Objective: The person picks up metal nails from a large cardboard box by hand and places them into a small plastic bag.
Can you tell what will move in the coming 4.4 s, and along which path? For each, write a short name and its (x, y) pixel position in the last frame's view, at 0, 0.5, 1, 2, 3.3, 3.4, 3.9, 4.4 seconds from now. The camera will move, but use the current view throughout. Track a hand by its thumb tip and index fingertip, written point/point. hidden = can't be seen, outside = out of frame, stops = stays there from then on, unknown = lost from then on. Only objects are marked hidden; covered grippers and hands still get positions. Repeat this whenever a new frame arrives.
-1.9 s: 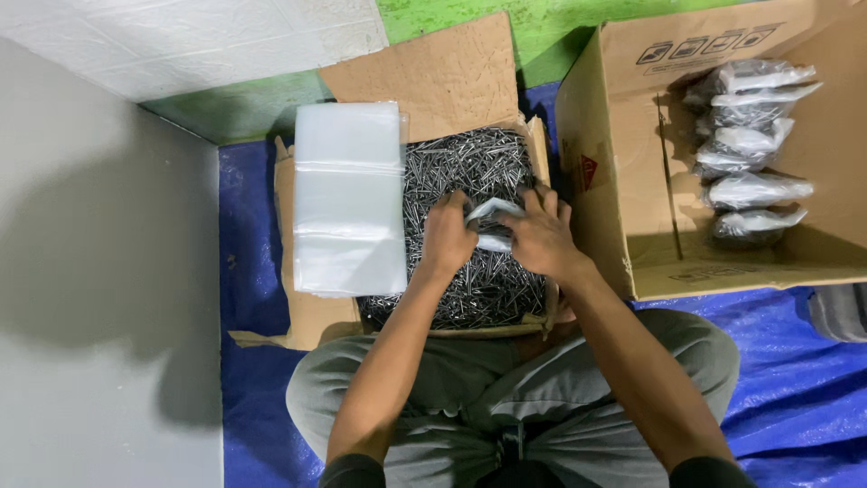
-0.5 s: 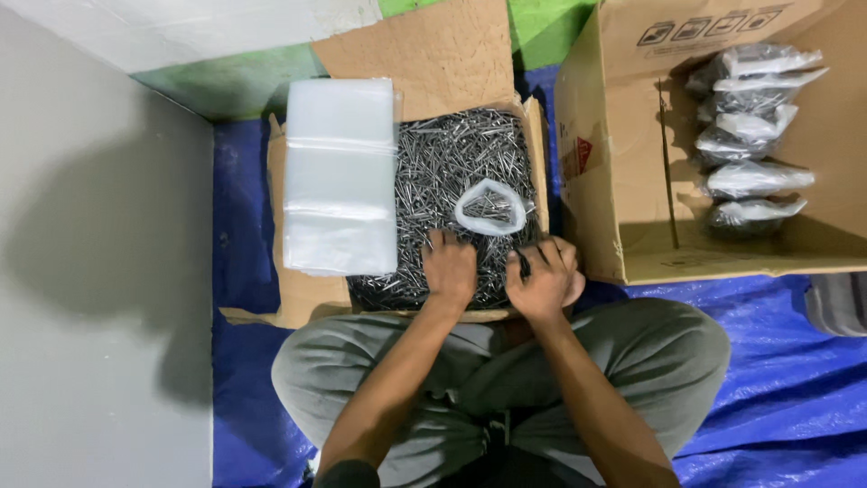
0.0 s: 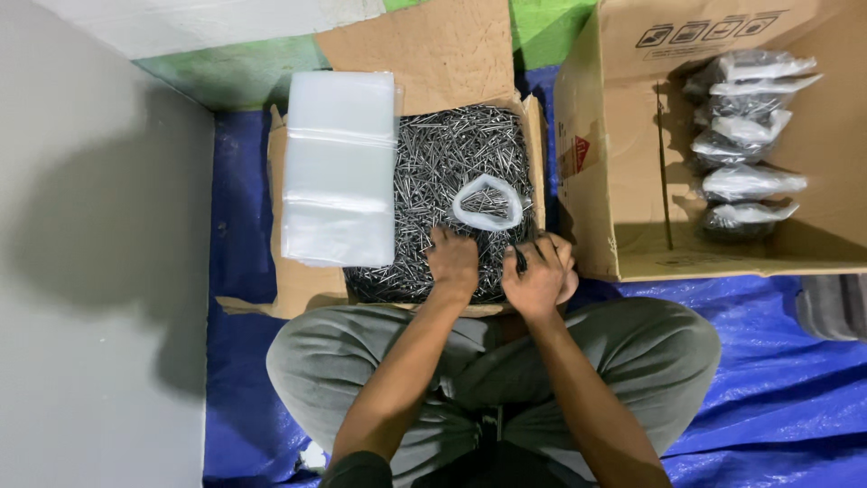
small bunch of metal nails: hidden hidden hidden hidden (447, 257) (454, 260) (475, 257) (506, 245)
right hand: (512, 248)/(516, 255) (498, 251)/(498, 247) (464, 265)/(465, 256) (510, 229)/(518, 240) (495, 256)/(490, 239) (486, 257)/(485, 246) (486, 259)/(488, 260) (495, 242)/(497, 241)

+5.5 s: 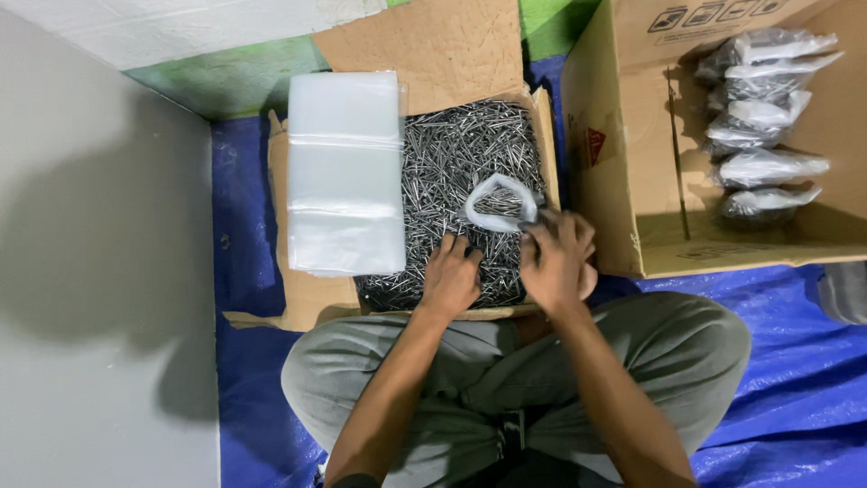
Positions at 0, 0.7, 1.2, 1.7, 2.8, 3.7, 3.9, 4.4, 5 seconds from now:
small bunch of metal nails: hidden hidden hidden hidden hidden (495, 264) (499, 264) (497, 262) (528, 257)
left hand: (474, 279)/(477, 263) (473, 283)/(477, 267) (483, 255)/(484, 253) (489, 255)/(489, 251) (477, 275)/(482, 260) (503, 270)/(500, 262) (508, 273)/(507, 262) (501, 261)/(497, 253) (497, 253)/(496, 240)
right hand: (530, 239)/(524, 234) (532, 245)/(530, 242) (499, 267)/(505, 268) (497, 264)/(504, 268) (522, 255)/(521, 253) (511, 263)/(513, 262) (511, 261)/(510, 259) (499, 272)/(502, 262) (514, 248)/(523, 252)

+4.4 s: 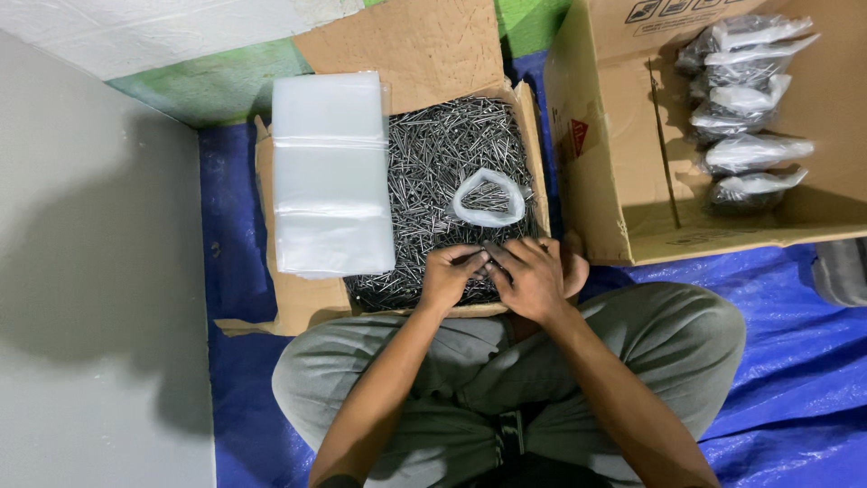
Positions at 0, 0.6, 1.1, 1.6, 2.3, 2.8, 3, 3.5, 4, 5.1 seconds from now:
small bunch of metal nails: (485, 256) (515, 249) (483, 190) hidden hidden hidden hidden hidden hidden hidden
left hand: (489, 256)/(486, 248) (484, 247)/(482, 233) (477, 272)/(476, 249) (474, 269)/(467, 253) (456, 261)/(450, 228) (443, 273)/(457, 264) (431, 275)/(441, 252) (433, 270)/(445, 260) (433, 273)/(442, 262) (491, 254)/(484, 244)
right hand: (487, 266)/(490, 255) (500, 241)/(510, 245) (493, 195)/(487, 186) (518, 239)/(515, 235) (524, 236)/(523, 232) (526, 234)/(524, 231) (524, 235)/(525, 233) (524, 234)/(523, 232) (524, 237)/(524, 232) (484, 263)/(485, 265)

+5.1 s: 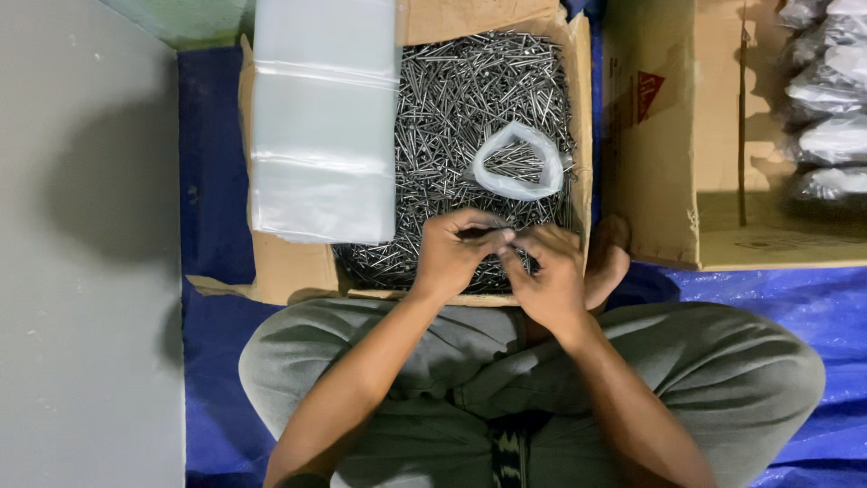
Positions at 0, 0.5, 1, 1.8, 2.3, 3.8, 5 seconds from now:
small bunch of metal nails: (499, 233) (521, 218) (510, 156) hidden hidden hidden hidden
left hand: (514, 237)/(507, 222) (504, 224)/(494, 213) (485, 212)/(479, 202) (472, 244)/(477, 229) (472, 233)/(471, 223) (493, 240)/(494, 234) (493, 222)/(499, 212)
right hand: (504, 246)/(505, 249) (522, 221)/(522, 220) (515, 164)/(513, 150) (514, 231)/(521, 229) (517, 231)/(524, 228) (523, 223)/(528, 221) (501, 228)/(506, 228)

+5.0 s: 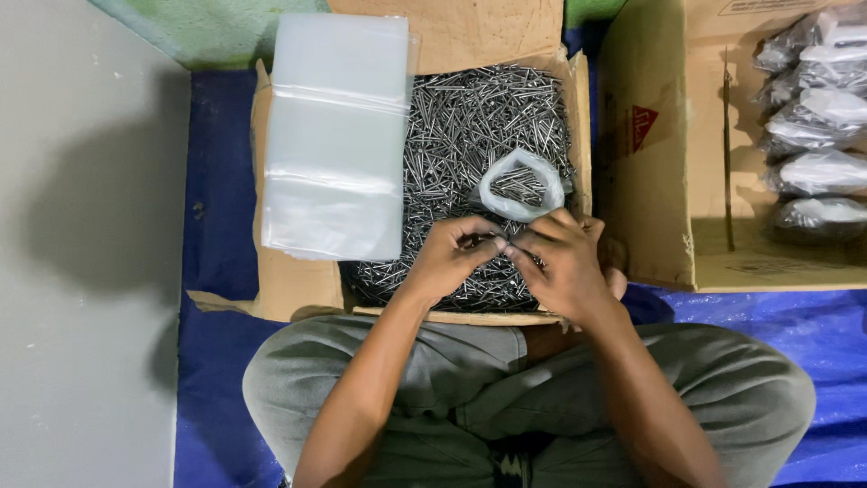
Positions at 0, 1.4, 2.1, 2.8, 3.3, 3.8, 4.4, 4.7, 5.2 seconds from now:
left hand: (501, 243)/(506, 233) (465, 200)/(482, 187) (464, 296)/(472, 264) (470, 293)/(477, 265) (468, 292)/(475, 266) (476, 275)/(478, 263) (482, 269)/(480, 264) (493, 267)/(497, 260) (487, 277)/(490, 262)
right hand: (508, 249)/(513, 249) (556, 190)/(549, 184) (561, 247)/(570, 245) (535, 237)/(533, 237) (536, 240)/(538, 238) stops

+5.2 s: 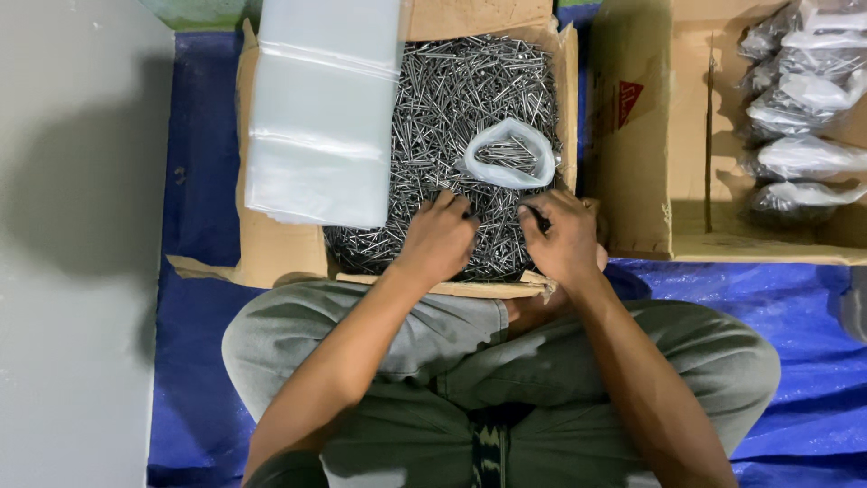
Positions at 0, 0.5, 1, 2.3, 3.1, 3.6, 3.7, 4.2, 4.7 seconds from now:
small bunch of metal nails: hidden (469, 218) (487, 219) hidden hidden hidden hidden hidden hidden
left hand: (469, 249)/(472, 234) (468, 225)/(473, 227) (484, 225)/(492, 217) (475, 247)/(478, 227) (480, 229)/(481, 222) (496, 228)/(500, 220) (496, 228)/(501, 219) (498, 231)/(503, 219) (482, 235)/(487, 226)
right hand: (522, 207)/(521, 208) (517, 211)/(517, 208) (500, 222)/(498, 216) (538, 182)/(540, 177) (525, 212)/(526, 211) (516, 216)/(511, 207) (510, 221)/(502, 213) (499, 223)/(496, 213) (541, 139)/(550, 149)

